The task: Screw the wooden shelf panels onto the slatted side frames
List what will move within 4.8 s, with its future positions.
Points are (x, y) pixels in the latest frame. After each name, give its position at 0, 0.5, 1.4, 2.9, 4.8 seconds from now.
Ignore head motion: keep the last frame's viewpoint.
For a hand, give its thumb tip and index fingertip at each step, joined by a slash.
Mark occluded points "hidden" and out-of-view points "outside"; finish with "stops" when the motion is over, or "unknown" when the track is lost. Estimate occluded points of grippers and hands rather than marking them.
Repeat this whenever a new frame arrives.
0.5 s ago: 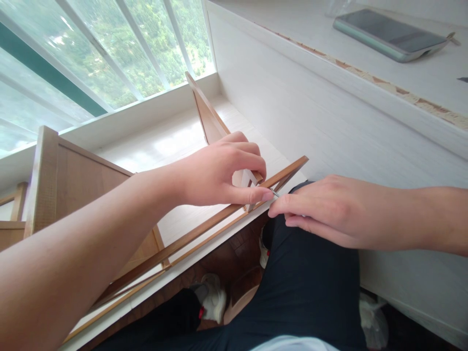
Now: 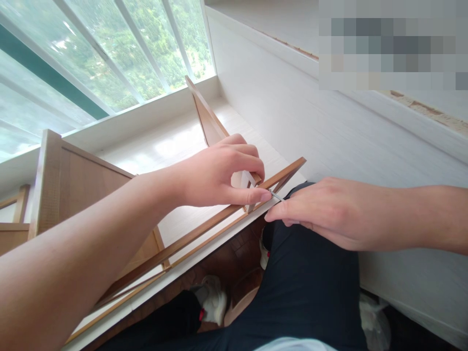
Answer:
silver hex key: (278, 198) hidden hidden (282, 205) (288, 208)

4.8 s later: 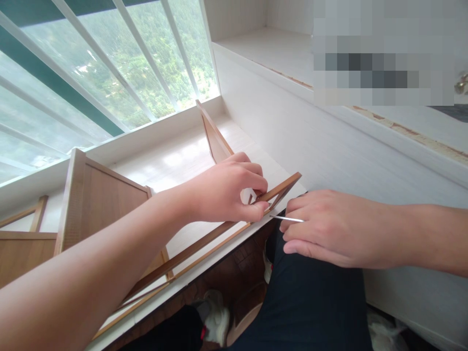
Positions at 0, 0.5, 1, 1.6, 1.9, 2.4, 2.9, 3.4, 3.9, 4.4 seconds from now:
silver hex key: (287, 218) (286, 223) (284, 227) (292, 236) (291, 237) (278, 223) (275, 200) (278, 206) (278, 201) (277, 193)
wooden shelf panel: (218, 142) (218, 142) (218, 144) (220, 148) (220, 152) (212, 144) (205, 137) (205, 139) (206, 139) (202, 136)
slatted wooden side frame: (206, 240) (207, 239) (206, 239) (206, 245) (214, 254) (207, 254) (196, 239) stops
left hand: (266, 207)/(256, 210) (269, 208)/(257, 209) (272, 209)/(257, 208) (274, 213)/(259, 205) (259, 200)/(250, 204) (257, 201)/(244, 205) (248, 198)/(247, 192) (251, 195)/(255, 194) (250, 192)/(257, 195) (248, 190)/(255, 192)

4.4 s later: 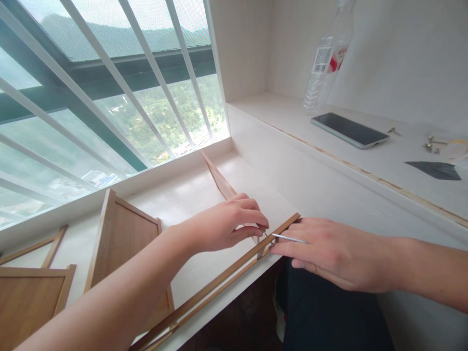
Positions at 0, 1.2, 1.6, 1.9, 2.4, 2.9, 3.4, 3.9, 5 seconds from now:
silver hex key: (289, 238) (289, 237) (286, 233) (286, 232) (292, 231) (289, 248) (287, 249) (281, 248) (283, 250)
left hand: (263, 234)/(268, 234) (265, 237)/(273, 238) (264, 237)/(272, 237) (266, 238)/(270, 240) (263, 239)/(268, 243) (261, 239)/(267, 244) (262, 237)/(266, 243) (263, 238)/(268, 241) (268, 262)/(270, 241)
right hand: (294, 263)/(272, 258) (294, 263)/(280, 263) (292, 257)/(274, 259) (291, 260)/(277, 263) (294, 256)/(285, 262) (293, 273)/(292, 274) (290, 276)/(282, 271) (292, 300)/(265, 260) (294, 316)/(269, 275)

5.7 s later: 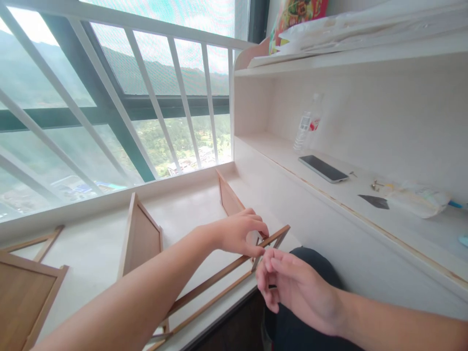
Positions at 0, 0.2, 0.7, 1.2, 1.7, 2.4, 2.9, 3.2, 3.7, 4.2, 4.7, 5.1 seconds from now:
silver hex key: (265, 250) (269, 260) (278, 281) (291, 258) (286, 242) (274, 227) (272, 225) (273, 225) (278, 252) stops
slatted wooden side frame: (219, 275) (218, 278) (221, 275) (228, 268) (229, 267) (222, 273) (221, 272) (222, 271) stops
left hand: (264, 254)/(267, 244) (266, 257)/(268, 244) (273, 252)/(262, 245) (275, 251)/(267, 239) (272, 231)/(264, 236) (267, 226)/(262, 233) (262, 223)/(260, 229) (263, 223)/(262, 229) (264, 239)/(269, 240) stops
right hand: (269, 259)/(273, 274) (262, 261)/(267, 294) (272, 300)/(285, 320) (288, 274)/(292, 298) (288, 256)/(296, 291) (278, 222)/(295, 258) (276, 227)/(274, 232) (280, 225)/(279, 237) (289, 261)/(287, 266) (291, 262)/(289, 264) (292, 265)/(289, 268) (288, 267)/(284, 265)

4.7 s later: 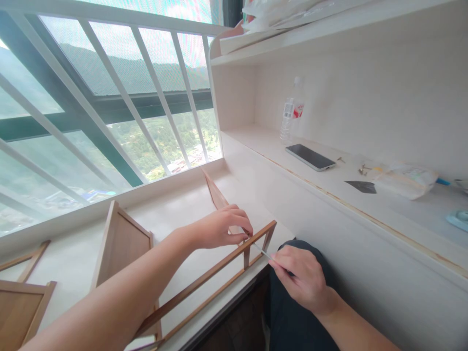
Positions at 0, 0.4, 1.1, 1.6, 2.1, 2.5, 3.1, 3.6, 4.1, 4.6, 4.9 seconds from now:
left hand: (248, 238)/(251, 241) (246, 238)/(251, 241) (248, 240)/(254, 241) (250, 236)/(250, 245) (250, 237)/(255, 243) (254, 252)/(257, 243) stops
right hand: (275, 263)/(272, 268) (272, 266)/(266, 265) (272, 267)/(266, 267) (273, 267)/(268, 268) (276, 266)/(273, 274) (277, 269)/(273, 273) (278, 269)/(273, 270) (275, 269)/(277, 281) (266, 267)/(270, 279) (266, 260)/(270, 255) (270, 259)/(272, 262)

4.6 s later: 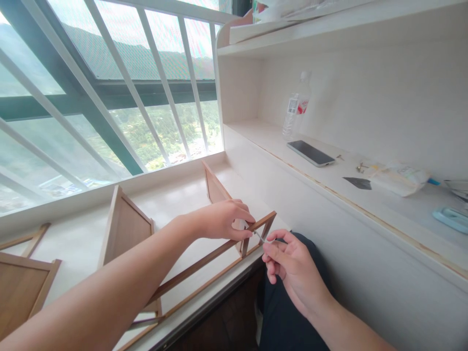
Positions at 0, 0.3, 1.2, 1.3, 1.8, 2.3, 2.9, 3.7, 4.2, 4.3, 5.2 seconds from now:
silver hex key: (262, 239) (262, 238) (262, 240) (263, 241) (259, 239) (258, 240) (258, 243) (259, 245) stops
right hand: (264, 243)/(267, 241) (268, 244)/(269, 248) (272, 243)/(277, 261) (272, 243)/(279, 261) (259, 241)/(269, 252) (261, 242)/(258, 246) (257, 239)/(261, 242) (263, 251)/(256, 240) (267, 247)/(266, 264) (269, 245)/(265, 263) (264, 253)/(262, 254)

